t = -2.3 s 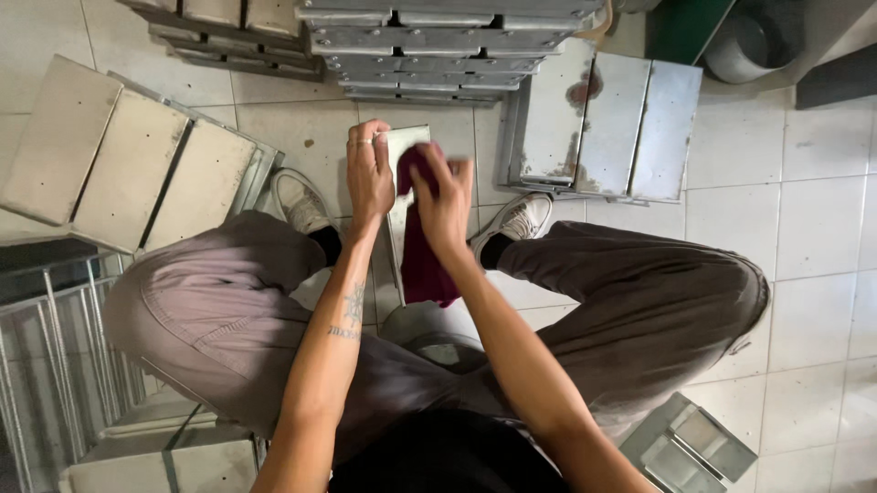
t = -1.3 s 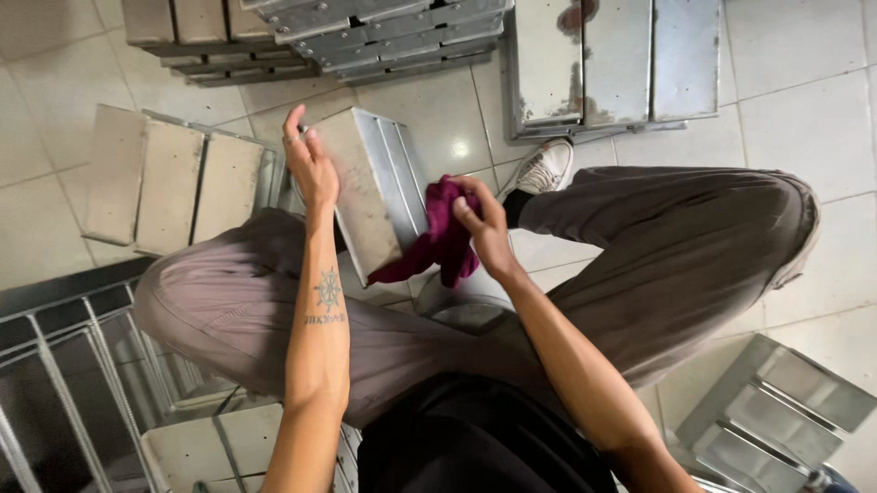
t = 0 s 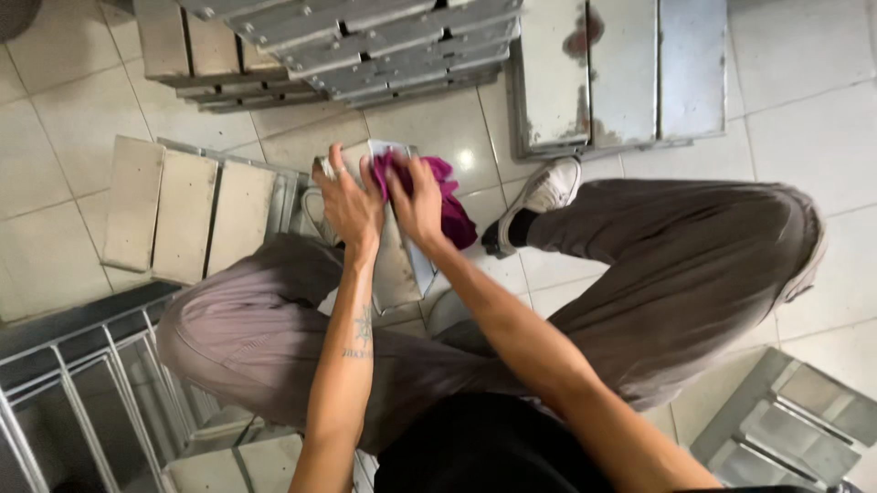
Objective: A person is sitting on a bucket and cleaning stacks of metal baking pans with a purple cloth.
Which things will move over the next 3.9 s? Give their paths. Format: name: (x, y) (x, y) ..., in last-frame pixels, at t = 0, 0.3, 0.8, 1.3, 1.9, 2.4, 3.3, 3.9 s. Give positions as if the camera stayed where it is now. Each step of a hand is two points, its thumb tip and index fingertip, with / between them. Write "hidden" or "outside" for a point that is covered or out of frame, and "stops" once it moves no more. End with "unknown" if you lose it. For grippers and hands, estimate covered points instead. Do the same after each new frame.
purple cloth: (438, 203) (417, 190) (432, 195) (437, 197) (419, 184) (442, 210) (435, 206) (430, 193)
metal triple loaf baking pan: (392, 226) (387, 224) (384, 222) (386, 221) (387, 224) (385, 223) (387, 221) (371, 221)
left hand: (366, 166)/(338, 152) (359, 168)/(332, 152) (350, 169)/(327, 152) (353, 169)/(330, 153) (359, 169)/(336, 155) (360, 166)/(335, 152) (362, 168)/(335, 152) (340, 173)/(318, 155)
right hand: (384, 177)/(390, 160) (389, 175)/(396, 165) (382, 190)/(383, 178) (401, 191)/(411, 185) (396, 166)/(394, 150) (401, 201)/(406, 187) (405, 184)/(413, 175) (400, 221)/(406, 218)

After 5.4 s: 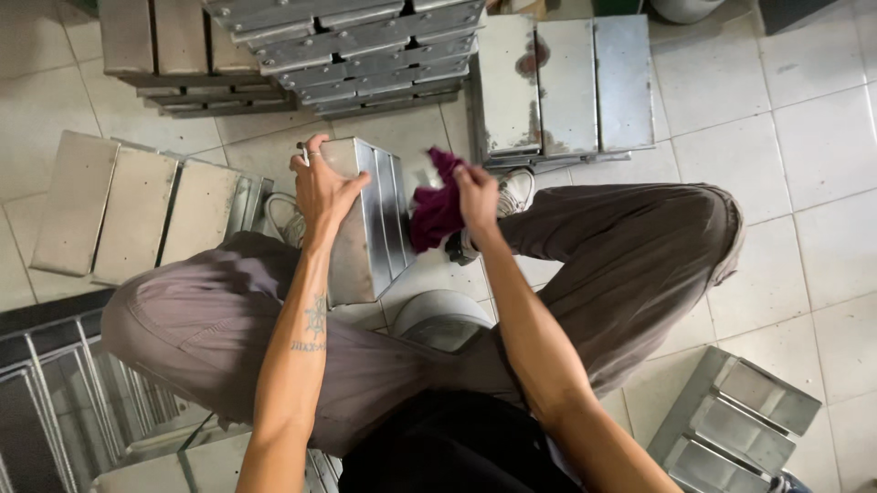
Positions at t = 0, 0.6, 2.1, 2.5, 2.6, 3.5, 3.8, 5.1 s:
purple cloth: (438, 208) (560, 180) (535, 187) (473, 180) (467, 193) (434, 204) (432, 209) (463, 213)
metal triple loaf baking pan: (362, 219) (411, 170) (391, 206) (390, 195) (388, 193) (384, 185) (389, 187) (391, 190)
left hand: (367, 187)/(327, 148) (388, 206)/(362, 153) (307, 219)/(314, 181) (358, 214)/(374, 156) (353, 215)/(375, 157) (358, 210)/(380, 159) (354, 210)/(380, 159) (437, 242)/(440, 174)
right hand: (454, 178)/(451, 178) (596, 151)/(589, 160) (554, 162)/(548, 169) (464, 194)/(463, 178) (425, 205)/(421, 187) (417, 236)/(414, 228) (415, 232)/(400, 220) (464, 231)/(458, 210)

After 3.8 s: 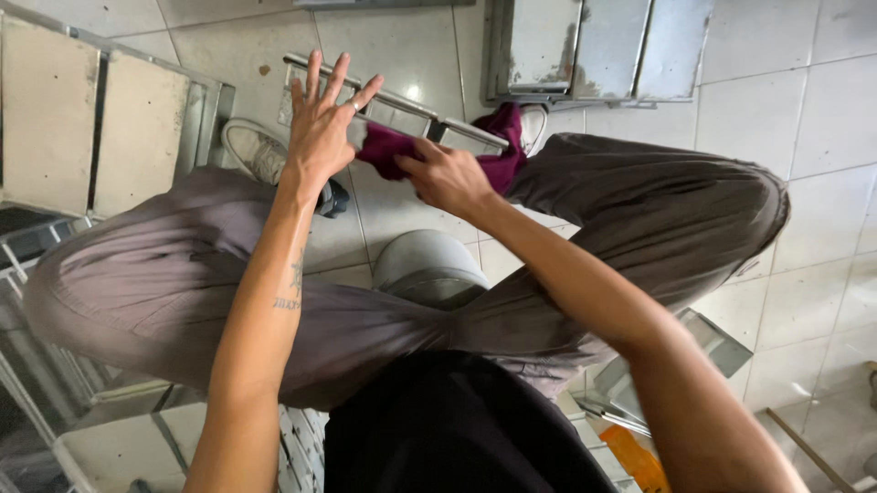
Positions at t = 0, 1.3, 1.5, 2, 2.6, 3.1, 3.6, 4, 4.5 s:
purple cloth: (438, 153) (485, 174) (532, 155) (633, 128) (672, 138) (552, 122) (452, 113) (458, 114) (465, 148)
metal triple loaf baking pan: (391, 123) (404, 141) (404, 141) (425, 139) (391, 117) (418, 135) (408, 128) stops
left hand: (343, 144)/(380, 82) (447, 202)/(461, 120) (541, 191)/(535, 147) (481, 187)/(480, 116) (421, 155)/(390, 71) (419, 126)/(382, 109) (414, 119)/(381, 117) (415, 122)/(383, 118) (415, 111)/(387, 110)
right hand: (415, 180)/(399, 164) (486, 199)/(481, 172) (565, 185)/(585, 115) (670, 153)/(703, 94) (733, 124)/(716, 129) (548, 127)/(591, 86) (442, 125)/(457, 88) (454, 103)/(471, 75) (424, 150)/(440, 118)

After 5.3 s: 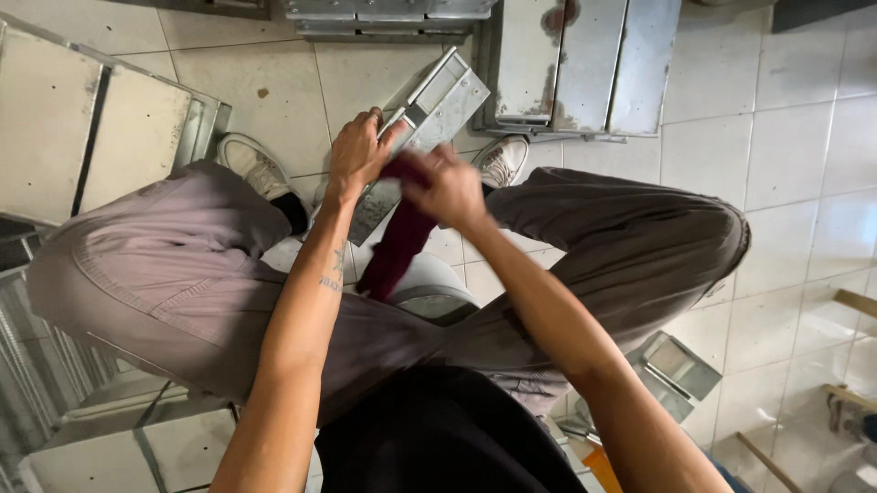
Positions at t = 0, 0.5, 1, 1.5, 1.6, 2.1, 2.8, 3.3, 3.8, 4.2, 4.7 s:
purple cloth: (407, 219) (423, 149) (476, 132) (438, 122) (458, 120) (436, 123) (401, 157) (378, 216) (361, 233) (437, 162) (426, 151)
metal triple loaf baking pan: (404, 144) (398, 147) (397, 149) (396, 151) (394, 150) (402, 150) (394, 142) (393, 137) (395, 134) (396, 138) (380, 112)
left hand: (409, 127)/(384, 135) (389, 114)/(386, 129) (407, 130)/(390, 132) (405, 130)/(394, 132) (405, 129)/(394, 129) (404, 125)/(391, 130) (333, 194)/(331, 185) (333, 196)/(333, 189) (336, 195)/(334, 186) (389, 143)/(381, 100) (394, 145)/(371, 78)
right hand: (401, 194)/(400, 155) (418, 154)/(425, 116) (476, 92)/(494, 70) (428, 137)/(431, 97) (454, 100)/(465, 69) (426, 126)/(441, 100) (394, 180)/(405, 147) (331, 252)/(322, 218) (364, 265)/(342, 231) (439, 156)/(455, 139) (436, 130)/(441, 119)

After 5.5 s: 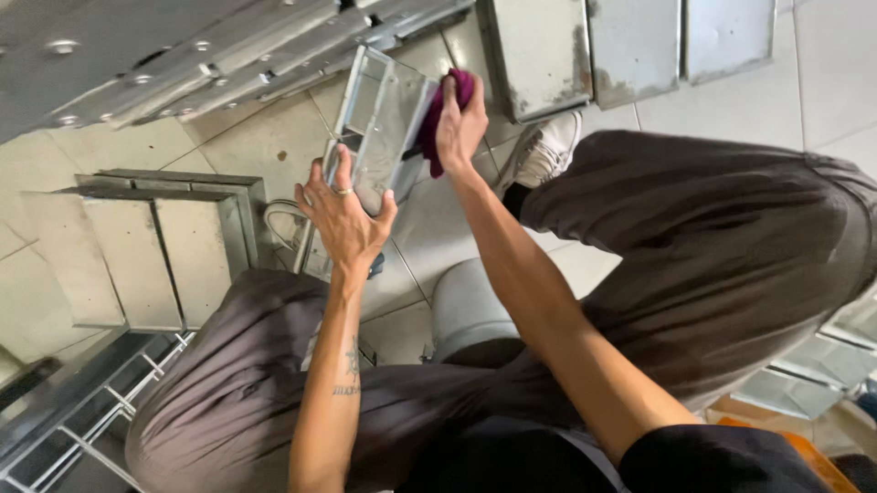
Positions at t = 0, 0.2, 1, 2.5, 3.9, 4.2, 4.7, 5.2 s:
purple cloth: (441, 116) (435, 130) (452, 101) (421, 164) (407, 287) (413, 283) (426, 282) (472, 238)
metal triple loaf baking pan: (364, 164) (369, 167) (373, 161) (369, 159) (393, 178) (402, 180) (402, 196) (401, 192)
left hand: (392, 196)/(345, 156) (391, 196)/(346, 158) (397, 201)/(345, 156) (395, 196)/(340, 153) (423, 207)/(375, 167) (431, 211)/(385, 170) (434, 213)/(388, 175) (425, 243)/(398, 203)
right hand: (453, 80)/(453, 85) (443, 103)/(444, 99) (457, 60)/(458, 59) (430, 136)/(447, 143) (410, 226)/(404, 198) (395, 249)/(417, 217) (392, 252)/(402, 236) (458, 274)/(441, 215)

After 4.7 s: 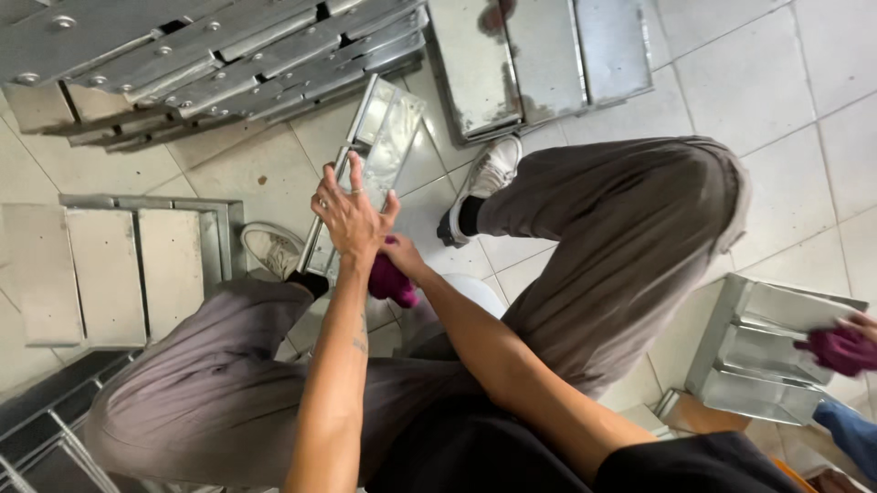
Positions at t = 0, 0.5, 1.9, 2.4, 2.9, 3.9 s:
purple cloth: (391, 278) (421, 191) (363, 136) (367, 135) (389, 120) (498, 32)
metal triple loaf baking pan: (364, 178) (363, 176) (330, 210) (330, 210) (330, 210) (368, 174)
left hand: (392, 194)/(352, 155) (385, 219)/(361, 190) (299, 441)/(323, 442) unknown
right hand: (358, 247)/(367, 236) (410, 222)/(395, 175) (358, 108)/(366, 78) (363, 103)/(347, 53) (383, 96)/(382, 56) outside

